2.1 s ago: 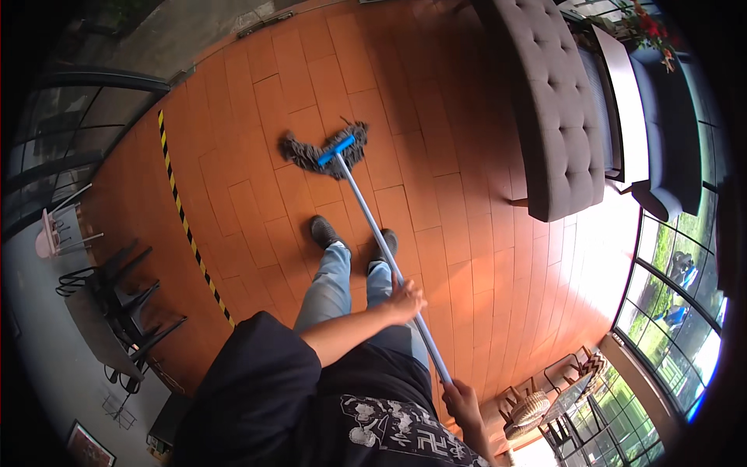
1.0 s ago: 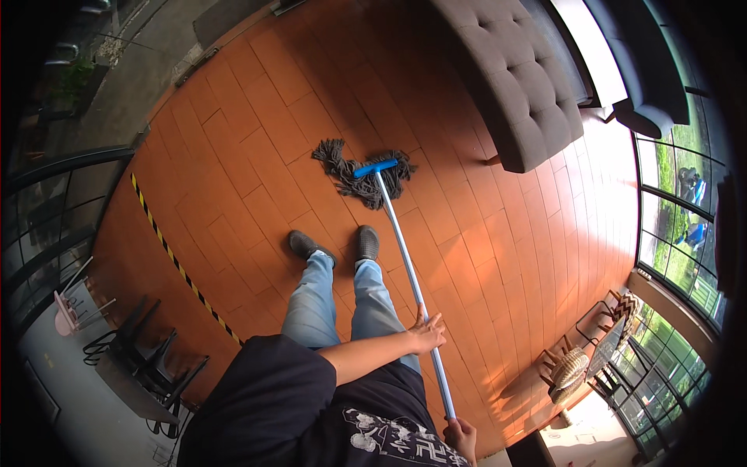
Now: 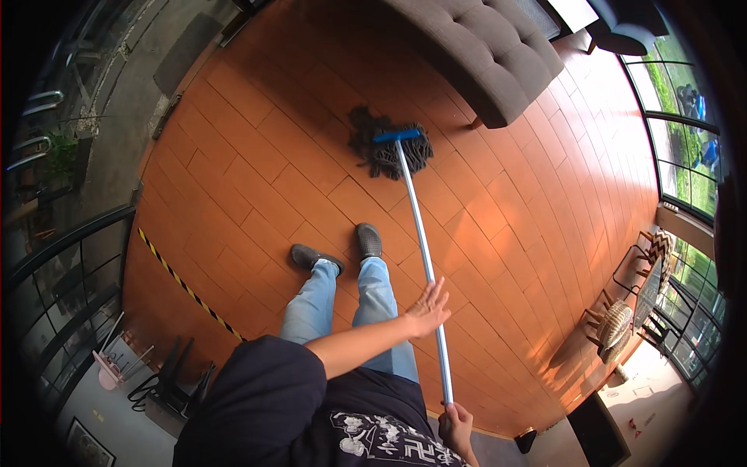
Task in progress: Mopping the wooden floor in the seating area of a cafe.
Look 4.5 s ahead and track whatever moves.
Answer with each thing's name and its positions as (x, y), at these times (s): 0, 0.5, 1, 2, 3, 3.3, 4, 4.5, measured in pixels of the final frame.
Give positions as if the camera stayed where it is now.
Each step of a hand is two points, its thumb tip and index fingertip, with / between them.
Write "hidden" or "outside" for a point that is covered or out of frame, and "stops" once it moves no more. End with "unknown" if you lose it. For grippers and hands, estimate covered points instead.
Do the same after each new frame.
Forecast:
string mop with blue head and grey handle: (420, 228) (442, 224) (418, 139) (441, 206) (327, 247) (316, 273) (298, 349) (302, 369)
left hand: (433, 319)/(441, 314) (437, 313)/(447, 304) (413, 211)/(428, 193) (449, 293)/(455, 282) (389, 287)/(393, 269) (388, 297)/(391, 279) (340, 331)/(341, 330) (360, 352)/(358, 351)
right hand: (449, 404)/(441, 405) (442, 391)/(436, 387) (444, 284)/(443, 269) (452, 373)/(449, 362) (471, 322)/(467, 309) (468, 323)/(465, 310) (384, 368)/(381, 351) (430, 405)/(422, 386)

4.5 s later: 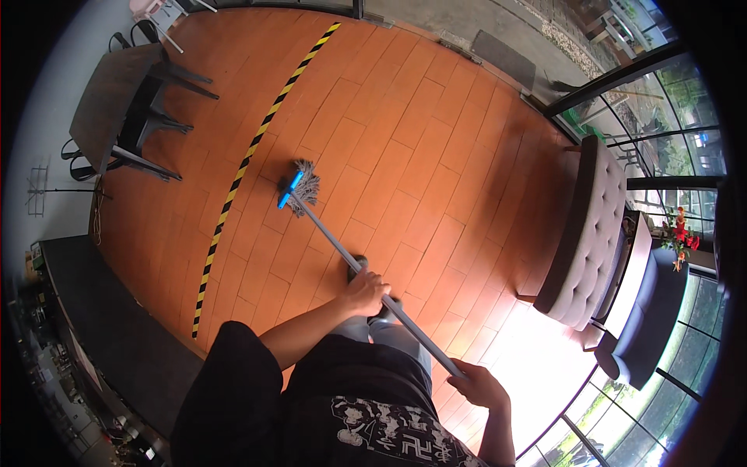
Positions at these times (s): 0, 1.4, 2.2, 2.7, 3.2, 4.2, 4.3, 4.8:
string mop with blue head and grey handle: (341, 249) (313, 292) (282, 243) (287, 207) (327, 254) (284, 272) (262, 267) (312, 294)
left hand: (380, 298)/(380, 296) (343, 335)/(344, 332) (310, 290)/(309, 284) (310, 249)/(310, 242) (363, 340)/(363, 327) (321, 312)/(320, 306) (301, 294)/(300, 291) (359, 347)/(360, 343)
right hand: (449, 378)/(448, 361) (367, 398)/(370, 394) (321, 343)/(319, 344) (319, 280)/(316, 282) (366, 378)/(365, 373) (356, 366)/(355, 364) (334, 351)/(333, 350) (396, 412)/(394, 412)

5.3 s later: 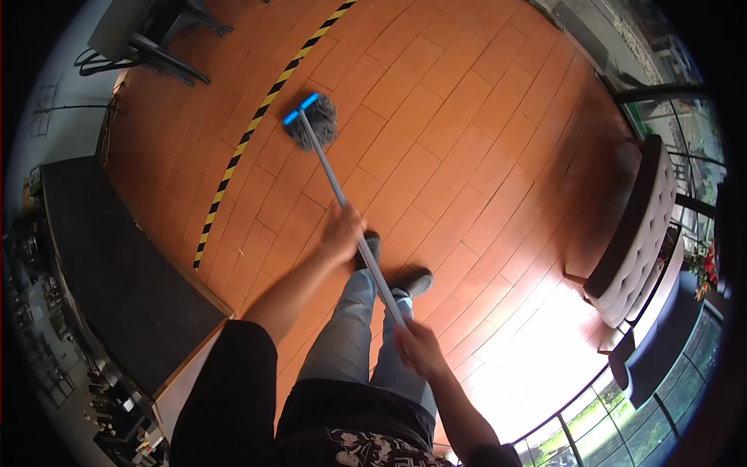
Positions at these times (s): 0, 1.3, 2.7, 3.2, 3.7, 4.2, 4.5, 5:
string mop with blue head and grey handle: (334, 184) (420, 219) (435, 288) (460, 252) (478, 277) (454, 312) (473, 313) (478, 314)
left hand: (358, 228)/(358, 226) (408, 286)/(410, 290) (420, 369)/(420, 368) (428, 320)/(425, 321) (442, 335)/(442, 334) (409, 379)/(409, 379) (426, 374)/(428, 373) (429, 364)/(427, 362)
right hand: (396, 329)/(392, 332) (415, 391)/(405, 389) (412, 455)/(405, 450) (418, 415)/(411, 412) (421, 424)/(414, 418) (381, 457)/(374, 450) (394, 451)/(388, 443) (381, 436)/(375, 427)

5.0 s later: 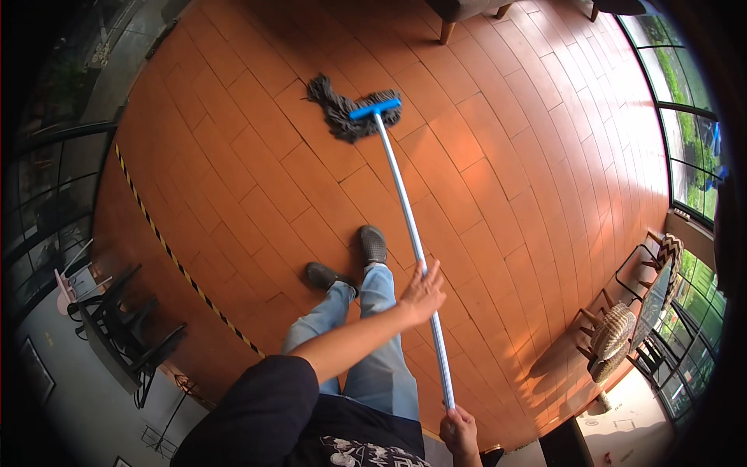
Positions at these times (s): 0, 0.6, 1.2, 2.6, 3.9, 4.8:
string mop with blue head and grey handle: (406, 207) (422, 136) (441, 137) (274, 313) (244, 342) (288, 359)
left hand: (431, 297)/(430, 297) (428, 209)/(433, 197) (442, 204)/(451, 192) (326, 293)/(325, 290) (282, 325)/(280, 323) (329, 341)/(328, 342)
right hand: (449, 408)/(440, 402) (438, 325)/(430, 320) (474, 317)/(464, 309) (344, 331)/(353, 314) (297, 364)/(299, 348) (369, 382)/(364, 362)

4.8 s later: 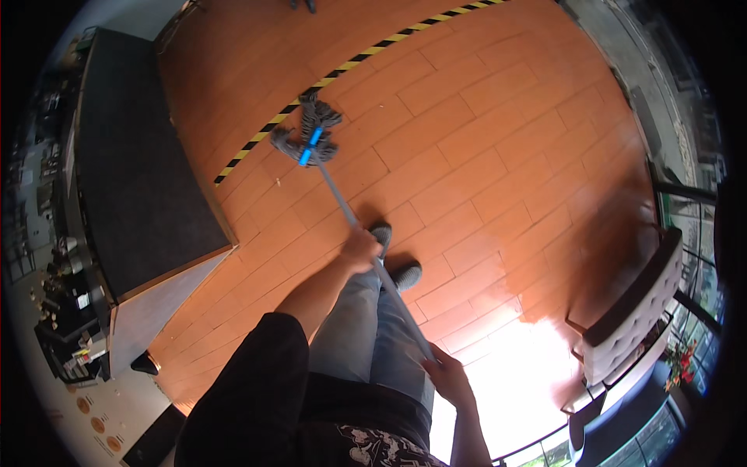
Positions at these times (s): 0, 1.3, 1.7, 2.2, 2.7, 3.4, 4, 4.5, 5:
string mop with blue head and grey handle: (347, 210) (237, 245) (237, 228) (261, 251) (293, 254) (266, 213) (315, 200) (394, 250) (382, 189)
left hand: (369, 258)/(368, 257) (276, 271)/(276, 271) (273, 256)/(276, 255) (299, 278)/(299, 273) (343, 300)/(343, 297) (306, 249)/(307, 246) (341, 243)/(342, 240) (422, 319)/(417, 312) (392, 242)/(393, 230)
right hand: (422, 363)/(425, 345) (332, 363)/(340, 345) (310, 333)/(318, 324) (356, 363)/(367, 351) (400, 395)/(402, 385) (351, 338)/(357, 329) (386, 356)/(390, 351) (429, 441)/(433, 435) (402, 358)/(402, 349)

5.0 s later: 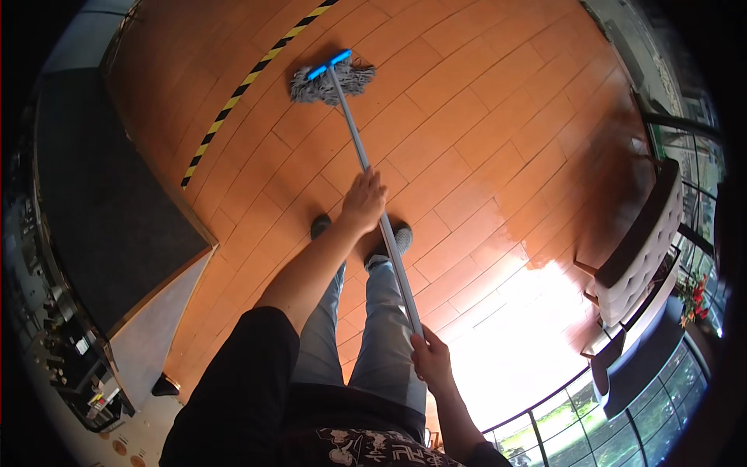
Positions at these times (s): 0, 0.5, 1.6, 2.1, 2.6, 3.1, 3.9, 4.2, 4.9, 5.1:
string mop with blue head and grey handle: (360, 148) (419, 233) (420, 271) (413, 269) (425, 319) (444, 305) (450, 335) (430, 363) (454, 345) (419, 357)
left hand: (381, 207)/(379, 193) (443, 304)/(445, 293) (408, 330)/(411, 326) (394, 320)/(392, 318) (399, 370)/(397, 368) (406, 337)/(407, 335) (403, 369)/(409, 367) (382, 403)/(386, 401) (402, 385)/(407, 377) (367, 410)/(370, 406)
right hand: (414, 337)/(412, 326) (482, 414)/(480, 406) (385, 441)/(378, 437) (367, 428)/(361, 428) (366, 456)/(361, 457) (373, 429)/(370, 423) (365, 436)/(360, 432) (339, 461)/(333, 458) (367, 434)/(362, 437) (327, 457)/(322, 459)

